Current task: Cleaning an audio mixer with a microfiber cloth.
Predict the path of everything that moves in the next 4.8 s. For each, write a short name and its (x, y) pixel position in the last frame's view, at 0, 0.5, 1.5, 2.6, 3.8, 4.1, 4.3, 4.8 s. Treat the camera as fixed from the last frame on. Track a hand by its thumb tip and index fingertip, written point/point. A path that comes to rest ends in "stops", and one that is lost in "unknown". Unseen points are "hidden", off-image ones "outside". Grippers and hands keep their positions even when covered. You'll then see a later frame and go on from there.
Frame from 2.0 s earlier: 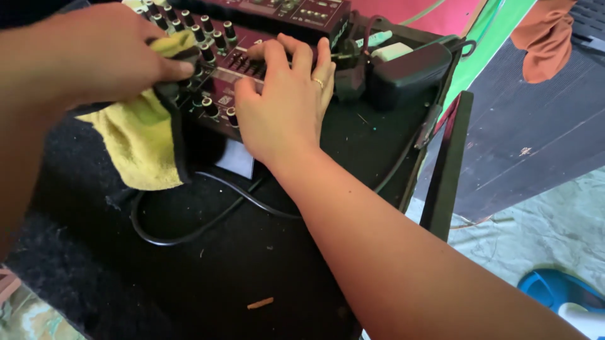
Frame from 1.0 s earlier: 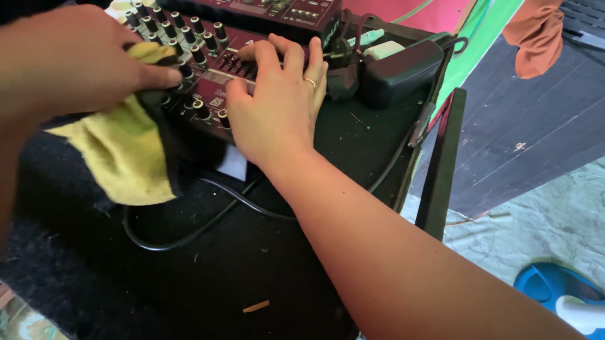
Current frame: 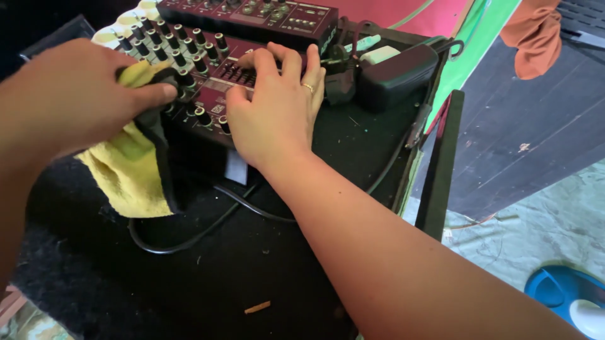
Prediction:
yellow and gray microfiber cloth: (134, 151) (136, 159) (145, 110) (139, 112) (137, 129) (136, 131) (128, 132) (121, 134)
left hand: (171, 98)/(141, 104) (149, 118)/(154, 123) (167, 41)/(117, 35) (160, 44)/(131, 57) (148, 78)/(147, 61) (148, 79)/(161, 55) (151, 88)/(150, 71) (167, 91)/(164, 73)

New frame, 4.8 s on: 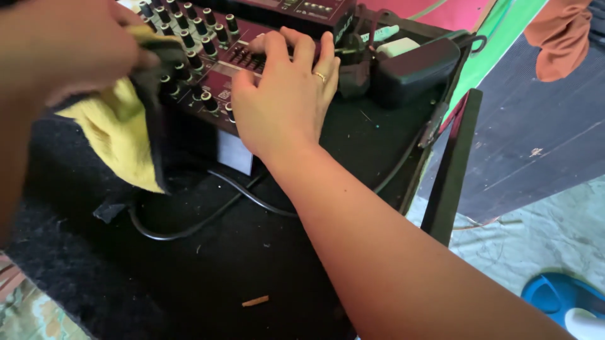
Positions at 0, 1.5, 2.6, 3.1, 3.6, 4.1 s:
yellow and gray microfiber cloth: (121, 115) (132, 134) (120, 130) (126, 120) (121, 118) (92, 102)
left hand: (171, 73)/(168, 54) (140, 86)/(131, 62) (141, 77)/(138, 70) (138, 70)/(124, 61) (142, 63)/(134, 58) (116, 42)/(124, 58)
right hand: (247, 74)/(258, 49) (193, 97)/(198, 48) (186, 84)/(191, 43) (197, 93)/(198, 31) (198, 92)/(192, 55) (204, 98)/(198, 58)

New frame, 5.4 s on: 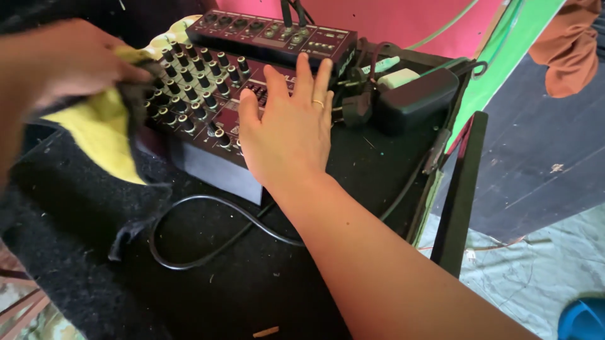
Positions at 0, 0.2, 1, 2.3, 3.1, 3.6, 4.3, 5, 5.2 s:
yellow and gray microfiber cloth: (108, 119) (116, 120) (137, 113) (151, 96) (148, 101) (155, 115) (166, 135) (145, 118) (150, 126)
left hand: (146, 76)/(138, 77) (153, 74)/(144, 83) (182, 64)/(191, 44) (182, 56)/(215, 49) (202, 62)/(201, 61) unknown

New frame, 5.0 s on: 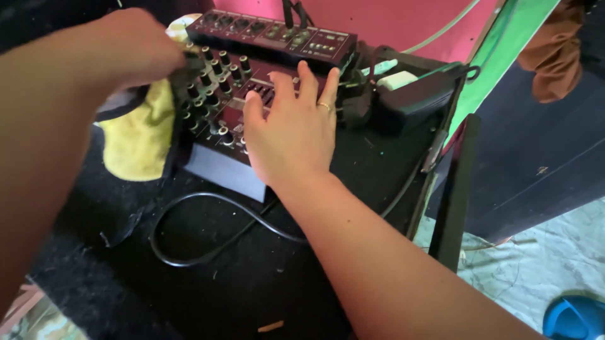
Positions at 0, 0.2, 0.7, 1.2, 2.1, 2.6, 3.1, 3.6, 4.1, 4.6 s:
yellow and gray microfiber cloth: (142, 117) (147, 125) (160, 107) (174, 106) (169, 110) (181, 143) (143, 63) (152, 62) (167, 68) (161, 77)
left hand: (186, 77)/(190, 71) (182, 73)/(184, 68) (216, 61)/(211, 60) (219, 54)/(231, 43) (216, 61)/(205, 56) (228, 84)/(241, 69) (239, 85)/(244, 66) (247, 74)/(237, 56) (252, 84)/(249, 64) (247, 74)/(237, 57)
right hand: (252, 97)/(276, 77) (254, 99)/(277, 77) (256, 99)/(278, 77) (255, 98)/(277, 78) (258, 101)/(279, 77) (258, 102)/(278, 78) (258, 102)/(278, 78) (260, 105)/(277, 76) (265, 100)/(277, 73) (265, 108)/(277, 79)

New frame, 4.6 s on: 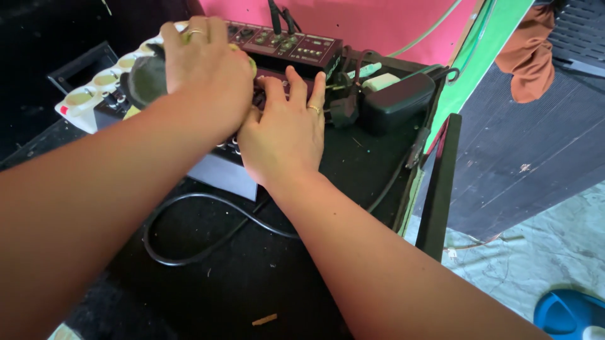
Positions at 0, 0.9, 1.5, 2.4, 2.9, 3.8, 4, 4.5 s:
yellow and gray microfiber cloth: (149, 79) (166, 111) (137, 74) (144, 75) (175, 175) (120, 138) (154, 161) (129, 153)
left hand: (234, 76)/(224, 60) (179, 72)/(217, 57) (228, 79)/(226, 65) (229, 83)/(236, 74) (165, 121)/(180, 100) (120, 95)/(116, 69) (125, 161)/(119, 137) (122, 124)/(111, 111)
right hand: (252, 107)/(263, 79) (249, 106)/(265, 81) (253, 104)/(266, 79) (258, 105)/(264, 81) (257, 104)/(265, 79) (250, 99)/(259, 75) (236, 92)/(248, 71) (171, 127)/(187, 82)

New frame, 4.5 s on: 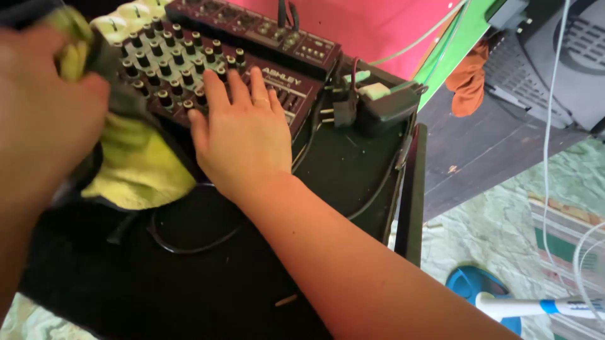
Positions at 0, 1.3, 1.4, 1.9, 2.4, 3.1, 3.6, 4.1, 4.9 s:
yellow and gray microfiber cloth: (121, 138) (150, 141) (197, 67) (156, 176) (149, 144) (146, 137) (143, 120) (155, 117) (165, 120)
left hand: (117, 105)/(101, 89) (177, 81)/(178, 64) (181, 93)/(184, 69) (184, 129)/(173, 113) (174, 98)/(168, 73) (185, 89)/(178, 72) (182, 75)/(172, 68) (206, 73)/(197, 62) (208, 73)/(225, 55)
right hand: (193, 117)/(211, 72) (217, 117)/(236, 89) (223, 113)/(237, 83) (231, 115)/(238, 91) (233, 116)/(240, 95) stops

